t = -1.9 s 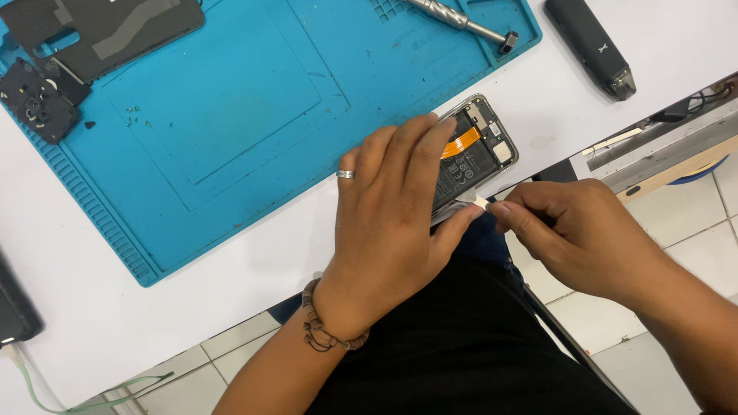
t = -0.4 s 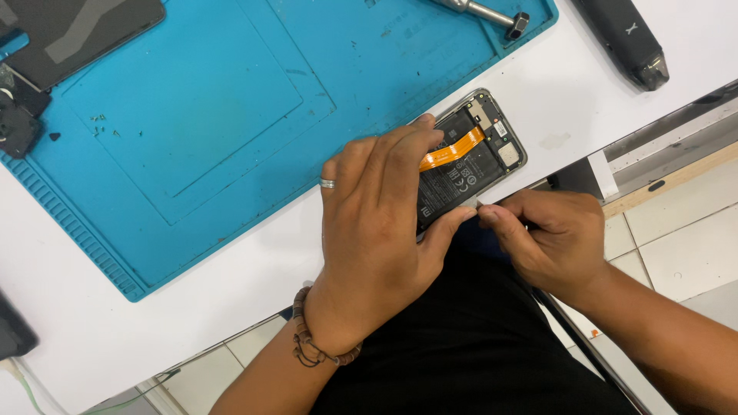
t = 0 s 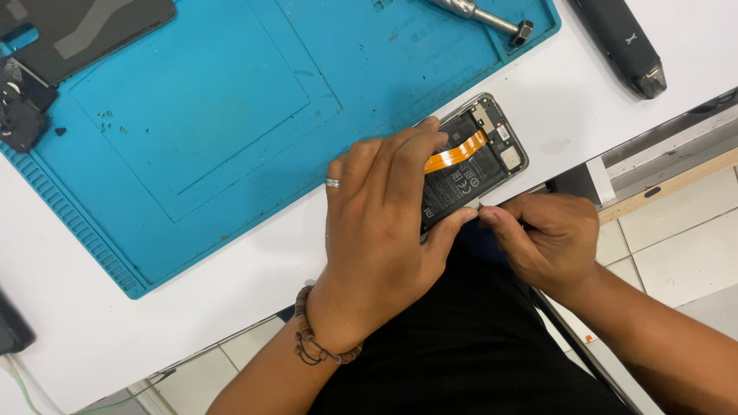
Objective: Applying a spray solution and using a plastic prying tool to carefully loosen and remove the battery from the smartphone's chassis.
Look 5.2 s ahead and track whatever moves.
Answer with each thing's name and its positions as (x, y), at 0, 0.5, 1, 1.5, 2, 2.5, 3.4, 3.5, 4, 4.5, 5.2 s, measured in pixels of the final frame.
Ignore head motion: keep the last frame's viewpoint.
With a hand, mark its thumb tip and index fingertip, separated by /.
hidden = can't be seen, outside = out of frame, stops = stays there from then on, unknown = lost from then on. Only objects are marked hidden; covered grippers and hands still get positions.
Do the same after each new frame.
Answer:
opened smartphone with exposed battery: (441, 175) (436, 180) (437, 182) (431, 185) (440, 188) (430, 196) (358, 233) (359, 248) (292, 185) (258, 204) (277, 244)
translucent plastic prying pick: (472, 205) (474, 208) (479, 209) (492, 211) (576, 88) (437, 47) (347, 85) (347, 85) hidden hidden (369, 91)
flat metal tweezers: (482, 209) (483, 206) (514, 190) (552, 169) (602, 143) (488, 51) (440, 45) (460, 40) stops
left hand: (478, 204)/(443, 141) (472, 208)/(440, 137) (465, 210)/(440, 138) (460, 213)/(435, 143) (458, 215)/(422, 122) (449, 229)/(429, 154) (350, 280)/(374, 200) (333, 282)/(377, 216) (384, 307)/(200, 175) (297, 290)/(190, 167) (294, 290)/(234, 214)
right hand: (485, 207)/(495, 230) (488, 212)/(494, 236) (476, 200)/(491, 247) (508, 217)/(541, 261) (584, 102)/(570, 152) (471, 59)/(493, 67) (421, 85)/(426, 49) (430, 180)/(406, 142) (358, 271)/(352, 241) (367, 134)/(342, 122) (376, 100)/(375, 73)

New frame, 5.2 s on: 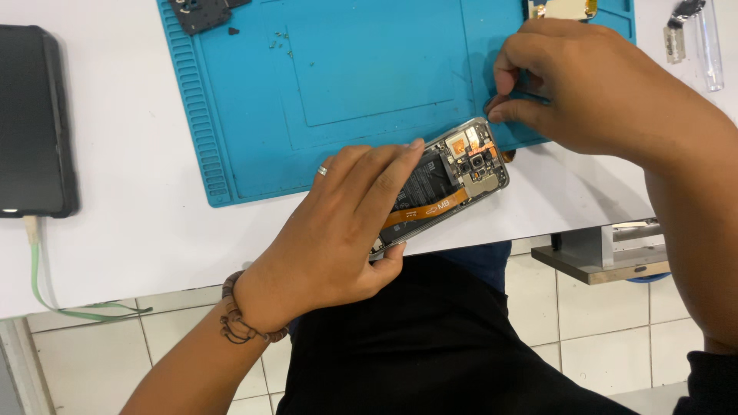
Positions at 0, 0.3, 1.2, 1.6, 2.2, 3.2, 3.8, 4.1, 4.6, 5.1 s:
opened smartphone with exposed battery: (422, 190) (449, 190) (492, 182) (489, 180) (486, 182) (483, 185) (479, 179) (479, 178) (479, 171) (480, 169)
translucent plastic prying pick: (494, 110) (496, 132) (506, 222) (498, 216) (492, 216) (495, 219) hidden hidden hidden hidden
left hand: (398, 240)/(420, 150) (422, 240)/(461, 157) (470, 204)/(506, 162) (465, 197)/(502, 164) (463, 197)/(499, 163) (459, 197)/(493, 161) (464, 186)/(490, 161) (460, 175)/(488, 160) (468, 173)/(488, 159) (472, 173)/(488, 159)
right hand: (500, 117)/(512, 97) (616, 124)/(615, 130) (517, 223)/(522, 230) (511, 217)/(511, 224) (509, 214)/(507, 225) (505, 217)/(511, 224) (509, 220)/(495, 226) (508, 222)/(494, 227) (508, 224)/(509, 229) (515, 232)/(512, 230)

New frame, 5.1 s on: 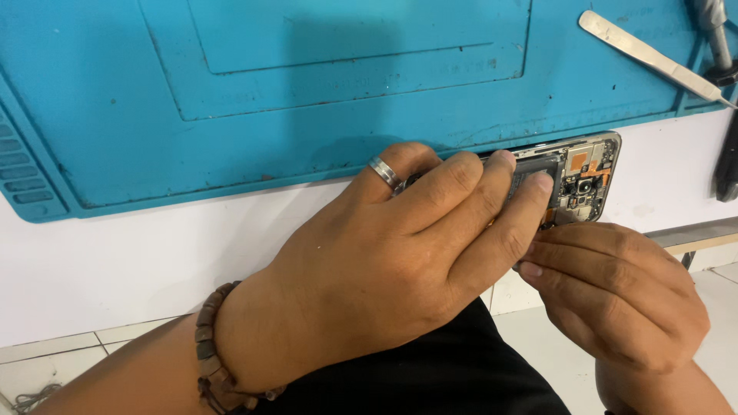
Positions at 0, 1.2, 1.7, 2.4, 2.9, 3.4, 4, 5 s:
opened smartphone with exposed battery: (519, 197) (507, 199) (530, 209) (533, 207) (538, 205) (534, 210) (528, 217) (564, 237)
translucent plastic prying pick: hidden hidden (504, 247) (494, 246) (488, 242) (483, 243) (484, 253) (492, 248)
left hand: (503, 204)/(536, 183) (487, 186)/(535, 183) (487, 237)/(548, 185) (478, 250)/(550, 185) (473, 263)/(546, 191) (469, 265)/(546, 188) (466, 271)/(543, 194) (498, 289)/(587, 197)
right hand: (536, 274)/(530, 266) (507, 282)/(505, 286) (498, 268)/(494, 274) (516, 289)/(505, 277) (494, 268)/(497, 272) (495, 262)/(493, 266) (509, 282)/(502, 272) outside

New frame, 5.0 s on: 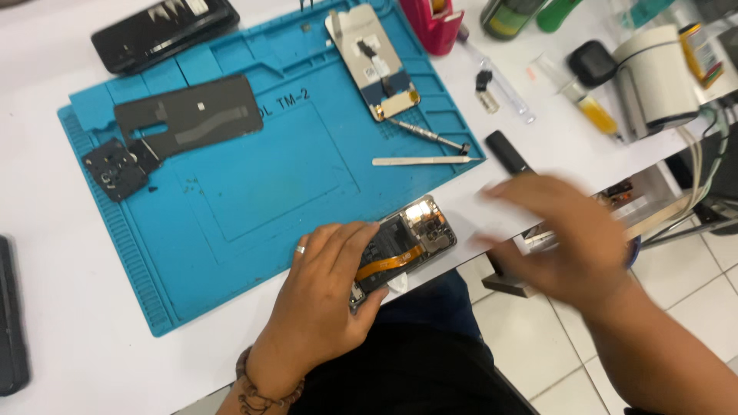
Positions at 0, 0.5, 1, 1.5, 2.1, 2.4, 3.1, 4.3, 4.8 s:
green spray can with red straw: (511, 15) (541, 182) (569, 334) (462, 290) (460, 287) (465, 288) (461, 289) hidden (622, 94)
left hand: (385, 292)/(375, 227) (385, 293)/(376, 229) (380, 289)/(371, 229) (394, 287)/(369, 223) (404, 284)/(373, 217) (403, 283)/(373, 218) (403, 282)/(372, 219) (405, 290)/(379, 220) (397, 286)/(374, 220)

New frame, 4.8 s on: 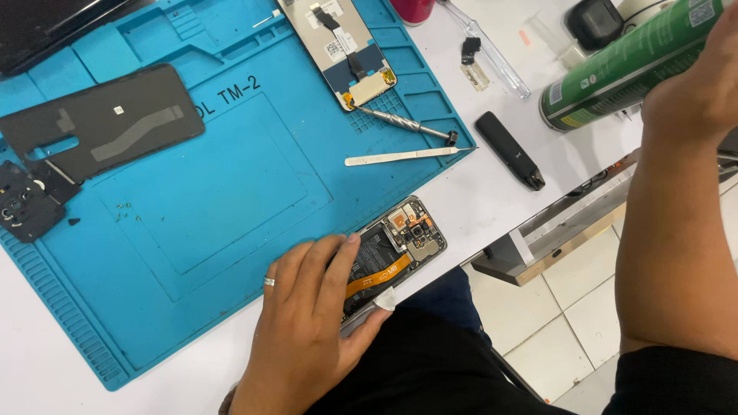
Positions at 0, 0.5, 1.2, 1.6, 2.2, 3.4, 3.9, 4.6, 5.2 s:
opened smartphone with exposed battery: (375, 258) (366, 264) (357, 261) (357, 257) (341, 263) (363, 256) stops
flat metal tweezers: (408, 154) (408, 154) (464, 292) (413, 305) (450, 337) (448, 337) hidden hidden (407, 298)
green spray can with red straw: (634, 63) (541, 107) hidden hidden hidden hidden hidden hidden hidden
left hand: (386, 308)/(354, 240) (386, 315)/(348, 243) (388, 312)/(343, 243) (379, 304)/(340, 239) (329, 275)/(341, 243) (370, 310)/(345, 248) (373, 310)/(344, 248) (376, 314)/(345, 248) (386, 310)/(351, 244)
right hand: outside/(712, 4) (551, 144)/(545, 107) (478, 305)/(446, 288) (410, 304)/(412, 323) (401, 303)/(419, 328) (394, 299)/(407, 321) (393, 302)/(418, 333) (392, 300)/(409, 327) (404, 302)/(423, 330)

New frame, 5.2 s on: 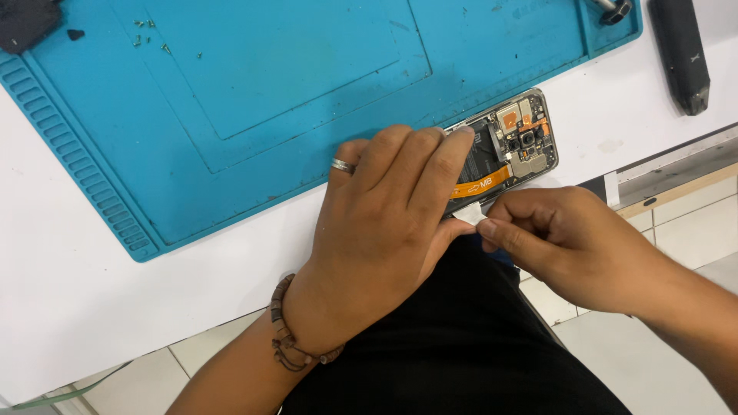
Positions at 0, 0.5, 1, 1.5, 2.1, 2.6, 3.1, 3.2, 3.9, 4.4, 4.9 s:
opened smartphone with exposed battery: (469, 161) (471, 162) (475, 163) (478, 160) (479, 161) (475, 167) (475, 165) (478, 165) (482, 161) stops
left hand: (469, 231)/(462, 138) (469, 230)/(457, 151) (478, 226)/(459, 144) (477, 219)/(458, 151) (476, 218)/(459, 151) (465, 223)/(459, 150) (496, 227)/(468, 139) (497, 223)/(467, 139) (496, 218)/(460, 152) (499, 212)/(460, 153) (490, 209)/(460, 153)
right hand: (484, 225)/(499, 260) (483, 222)/(500, 257) (484, 227)/(542, 257) (481, 224)/(545, 258) (479, 222)/(536, 259) (495, 225)/(501, 263) (498, 223)/(496, 264) (501, 223)/(497, 265) (498, 230)/(523, 270) (491, 230)/(508, 264) (487, 227)/(505, 257)

